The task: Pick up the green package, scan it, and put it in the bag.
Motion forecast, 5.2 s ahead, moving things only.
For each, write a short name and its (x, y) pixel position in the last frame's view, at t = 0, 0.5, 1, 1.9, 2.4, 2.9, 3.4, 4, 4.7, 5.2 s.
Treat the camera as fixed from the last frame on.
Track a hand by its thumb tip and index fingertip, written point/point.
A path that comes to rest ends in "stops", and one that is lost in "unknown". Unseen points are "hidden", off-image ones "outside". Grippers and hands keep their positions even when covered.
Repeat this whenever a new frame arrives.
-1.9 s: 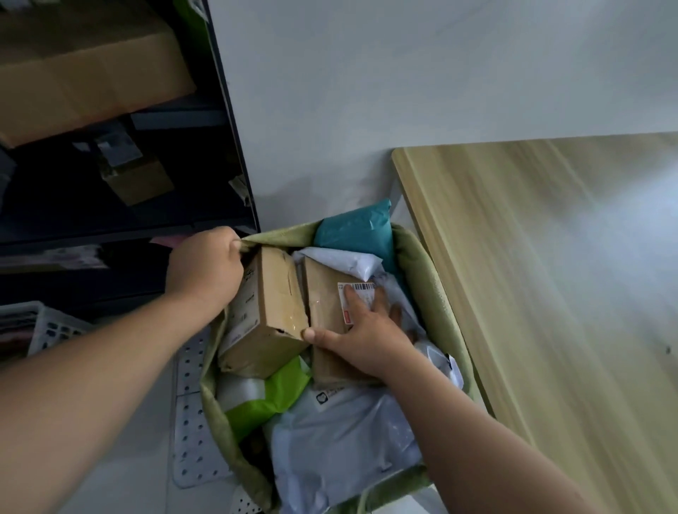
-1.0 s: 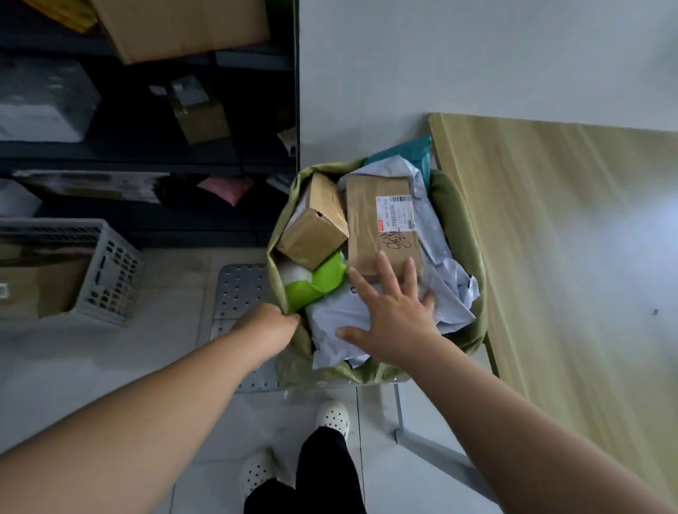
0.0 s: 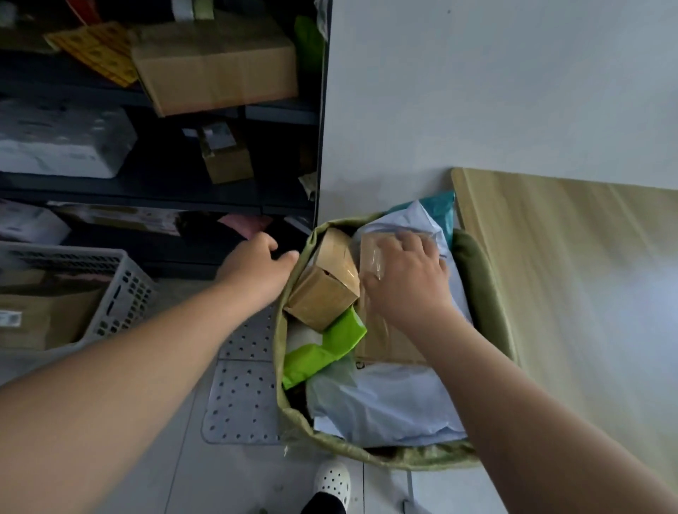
olive green woven sack: (390, 339) (374, 361) (364, 352) (366, 334) (367, 352) (397, 347) (400, 334) (386, 319) (381, 340) (362, 352)
flat cardboard box with white label: (392, 300) (388, 317) (387, 317) (386, 330) (386, 330) (386, 313) (394, 316) (374, 318) (373, 307) (373, 307)
left hand: (295, 247)/(275, 244) (338, 215)/(331, 222) (348, 198)/(344, 212) (361, 176)/(359, 186) (331, 212)/(312, 185) (273, 313)/(266, 329) (267, 277)/(262, 283) (307, 373)/(292, 374) (311, 384)/(298, 380) (384, 415)/(369, 395)
right hand: (361, 268)/(382, 242) (357, 277)/(381, 246) (377, 266)/(387, 257) (463, 197)/(450, 194) (411, 213)/(420, 189) (302, 340)/(315, 289) (332, 326)/(345, 281) (354, 387)/(359, 338) (401, 439)/(403, 445) (470, 486)/(472, 474)

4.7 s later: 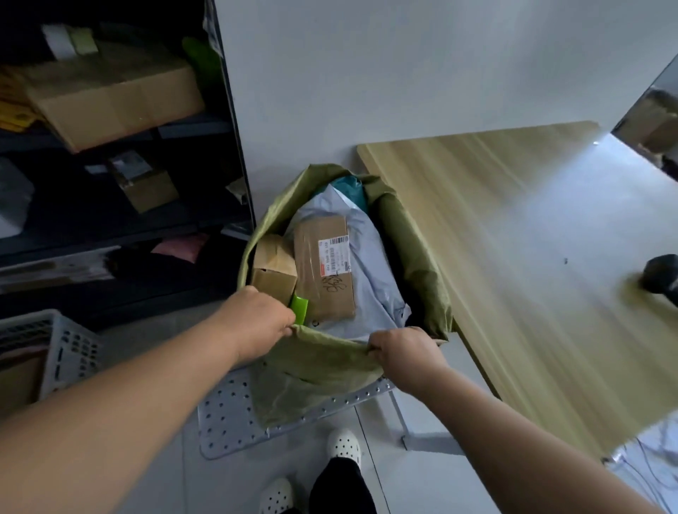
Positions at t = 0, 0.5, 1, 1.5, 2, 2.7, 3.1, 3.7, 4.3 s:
olive green woven sack: (341, 302) (328, 315) (309, 271) (309, 271) (309, 271) (309, 271) (309, 271) hidden hidden
black barcode scanner: (662, 278) (662, 278) (662, 278) (662, 278) (662, 278) (662, 287) outside outside (649, 76)
left hand: (295, 324)/(283, 329) (351, 314)/(338, 306) outside/(657, 329) outside outside outside outside outside (651, 96)/(631, 78)
right hand: (372, 341)/(375, 348) (419, 339)/(420, 336) outside outside outside outside/(676, 299) outside outside (655, 98)/(667, 94)

